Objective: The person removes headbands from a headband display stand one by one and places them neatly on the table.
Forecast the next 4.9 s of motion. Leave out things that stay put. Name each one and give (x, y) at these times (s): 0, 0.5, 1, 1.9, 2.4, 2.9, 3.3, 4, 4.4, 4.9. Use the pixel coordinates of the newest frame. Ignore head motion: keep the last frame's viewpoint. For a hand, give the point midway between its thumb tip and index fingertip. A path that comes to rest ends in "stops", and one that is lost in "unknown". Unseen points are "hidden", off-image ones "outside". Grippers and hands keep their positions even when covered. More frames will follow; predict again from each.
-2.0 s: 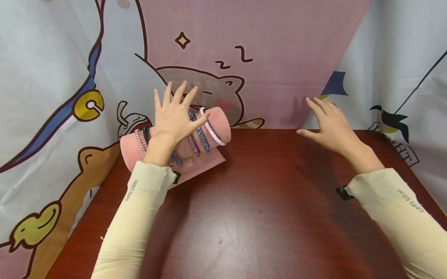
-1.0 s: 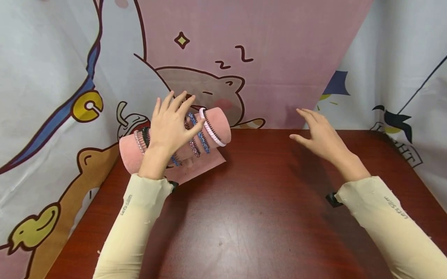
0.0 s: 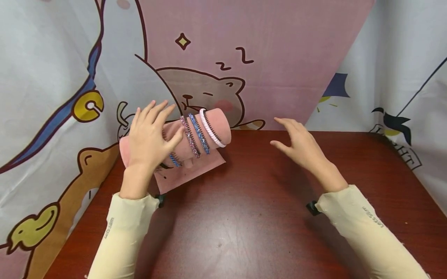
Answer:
left hand: (182, 117) (161, 118) (146, 123) (133, 136) (129, 140) stops
right hand: (279, 131) (271, 133) (265, 136) (247, 142) (242, 145) (238, 146) (235, 148) (231, 149) stops

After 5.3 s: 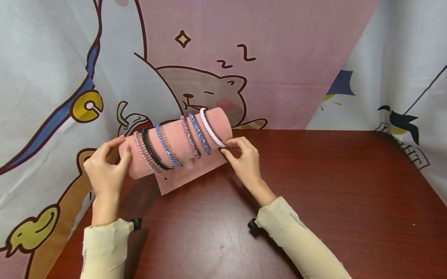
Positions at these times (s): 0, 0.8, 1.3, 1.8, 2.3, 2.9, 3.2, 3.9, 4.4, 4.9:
pale pink beaded headband: (211, 130) (210, 130) (210, 129) (215, 127) (225, 120) (240, 116) (244, 120) (253, 132) (256, 139) (257, 143)
left hand: (129, 140) (129, 140) (128, 140) (129, 140) (128, 142) (130, 147) (136, 153) (139, 153) (143, 151) (142, 150)
right hand: (228, 146) (228, 145) (228, 145) (231, 143) (242, 138) (257, 129) (264, 128) (276, 135) (279, 140) (279, 141)

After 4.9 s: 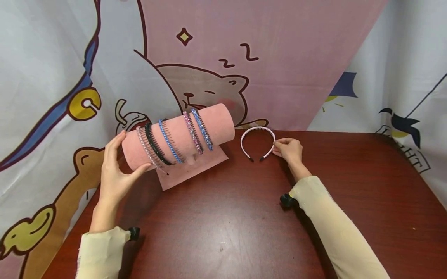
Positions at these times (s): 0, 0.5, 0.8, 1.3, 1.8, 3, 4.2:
right hand: (280, 142) (280, 142) (281, 141) (281, 138) (282, 137) (274, 141) (260, 145)

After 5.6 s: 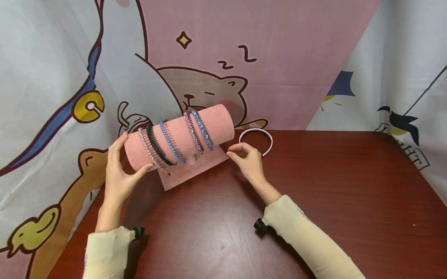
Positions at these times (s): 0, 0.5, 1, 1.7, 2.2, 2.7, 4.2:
blue rhinestone headband: (203, 129) (203, 129) (203, 129) (203, 129) (203, 129) (204, 129) (217, 124)
right hand: (233, 151) (226, 150) (221, 150) (218, 150) (216, 149) (216, 149) (230, 143)

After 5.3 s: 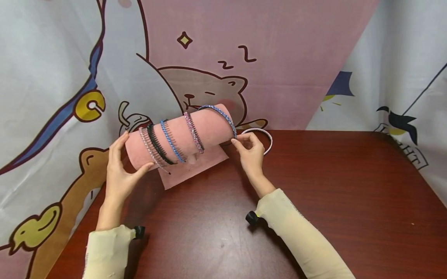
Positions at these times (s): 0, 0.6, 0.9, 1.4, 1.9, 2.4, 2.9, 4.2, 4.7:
blue rhinestone headband: (224, 119) (231, 117) (232, 117) (233, 116) (253, 118) (267, 120) (277, 124) (294, 137) (297, 139)
right hand: (239, 138) (248, 135) (249, 133) (253, 129) (273, 129) (287, 129) (299, 131) (318, 136) (321, 138)

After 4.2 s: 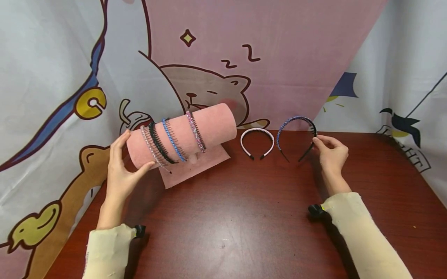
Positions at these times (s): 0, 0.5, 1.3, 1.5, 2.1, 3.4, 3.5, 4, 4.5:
blue rhinestone headband: (297, 138) (300, 140) (298, 143) (297, 144) (293, 144) stops
right hand: (320, 137) (324, 139) (322, 142) (320, 144) (316, 145) (317, 142) (317, 141) (316, 140) (310, 141)

